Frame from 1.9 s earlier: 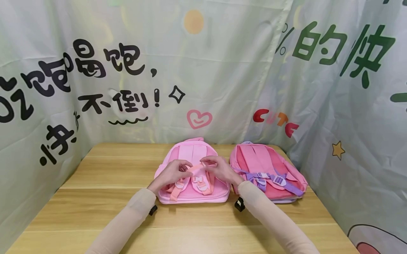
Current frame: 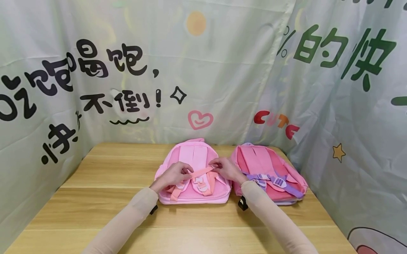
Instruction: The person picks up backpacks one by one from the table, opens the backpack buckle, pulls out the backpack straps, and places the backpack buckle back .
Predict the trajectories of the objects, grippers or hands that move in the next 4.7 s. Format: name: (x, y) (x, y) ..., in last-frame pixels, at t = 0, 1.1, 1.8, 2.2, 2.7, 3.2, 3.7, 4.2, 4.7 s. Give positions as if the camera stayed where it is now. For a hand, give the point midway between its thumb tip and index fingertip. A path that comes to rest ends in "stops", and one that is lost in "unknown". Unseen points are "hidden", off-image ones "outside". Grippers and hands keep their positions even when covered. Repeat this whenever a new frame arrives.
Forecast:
light pink backpack with peach straps: (193, 174) (193, 174) (193, 174) (193, 174) (189, 174) (177, 173) (166, 174) (159, 173) (150, 173)
left hand: (195, 176) (187, 169) (175, 174) (171, 179) (166, 180) (154, 180) (142, 180) (131, 180) (122, 181)
right hand: (214, 168) (221, 168) (228, 183) (229, 186) (225, 185) (214, 185) (202, 186) (193, 185) (185, 185)

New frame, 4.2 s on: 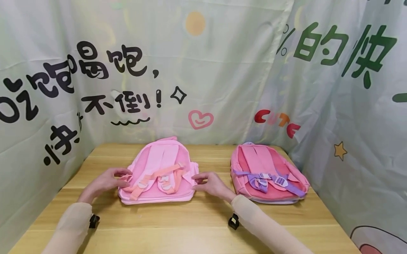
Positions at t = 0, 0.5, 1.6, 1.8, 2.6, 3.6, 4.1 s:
light pink backpack with peach straps: (160, 173) (151, 173) (129, 174) (125, 175) (116, 174) stops
left hand: (133, 180) (124, 181) (99, 180) (95, 180) (83, 178) (93, 165) (121, 159)
right hand: (194, 185) (186, 185) (164, 186) (160, 186) (149, 186) (165, 174) (186, 172)

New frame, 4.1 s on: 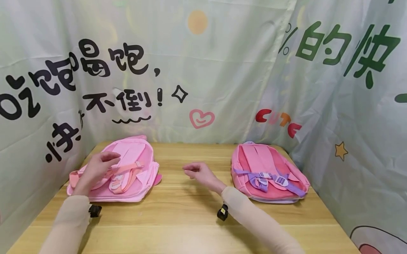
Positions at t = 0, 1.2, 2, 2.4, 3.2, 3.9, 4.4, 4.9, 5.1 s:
dark pink backpack with purple straps: (269, 173) (269, 173) (269, 173) (269, 173) (267, 172) (254, 174) (243, 174) (237, 174) (233, 174)
left hand: (122, 157) (190, 165) (215, 175) (232, 182) (243, 184) (232, 185) (219, 186) (211, 185) (207, 184)
right hand: (186, 171) (232, 166) (262, 167) (283, 168) (296, 172) (287, 175) (276, 175) (270, 176) (266, 176)

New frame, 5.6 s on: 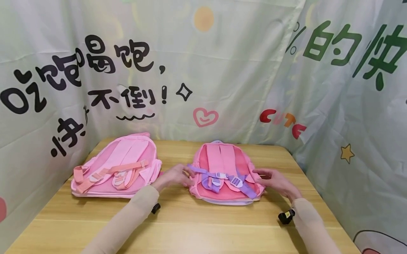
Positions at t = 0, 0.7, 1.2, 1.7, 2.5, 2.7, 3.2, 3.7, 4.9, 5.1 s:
dark pink backpack with purple straps: (225, 173) (220, 173) (213, 173) (207, 173) (200, 173) stops
left hand: (198, 182) (192, 181) (184, 182) (177, 181) (170, 178) (169, 175) (179, 169) (193, 171) (198, 177) (199, 177)
right hand: (258, 177) (253, 177) (247, 177) (240, 177) (234, 177) (233, 177) (230, 169) (216, 171) (199, 179) (200, 177)

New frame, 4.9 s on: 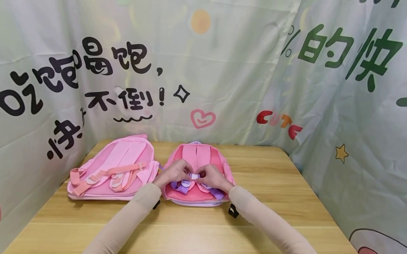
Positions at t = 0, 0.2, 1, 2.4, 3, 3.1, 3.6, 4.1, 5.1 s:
right hand: (197, 180) (197, 178) (200, 178) (205, 174) (202, 175) (200, 175) (195, 175) stops

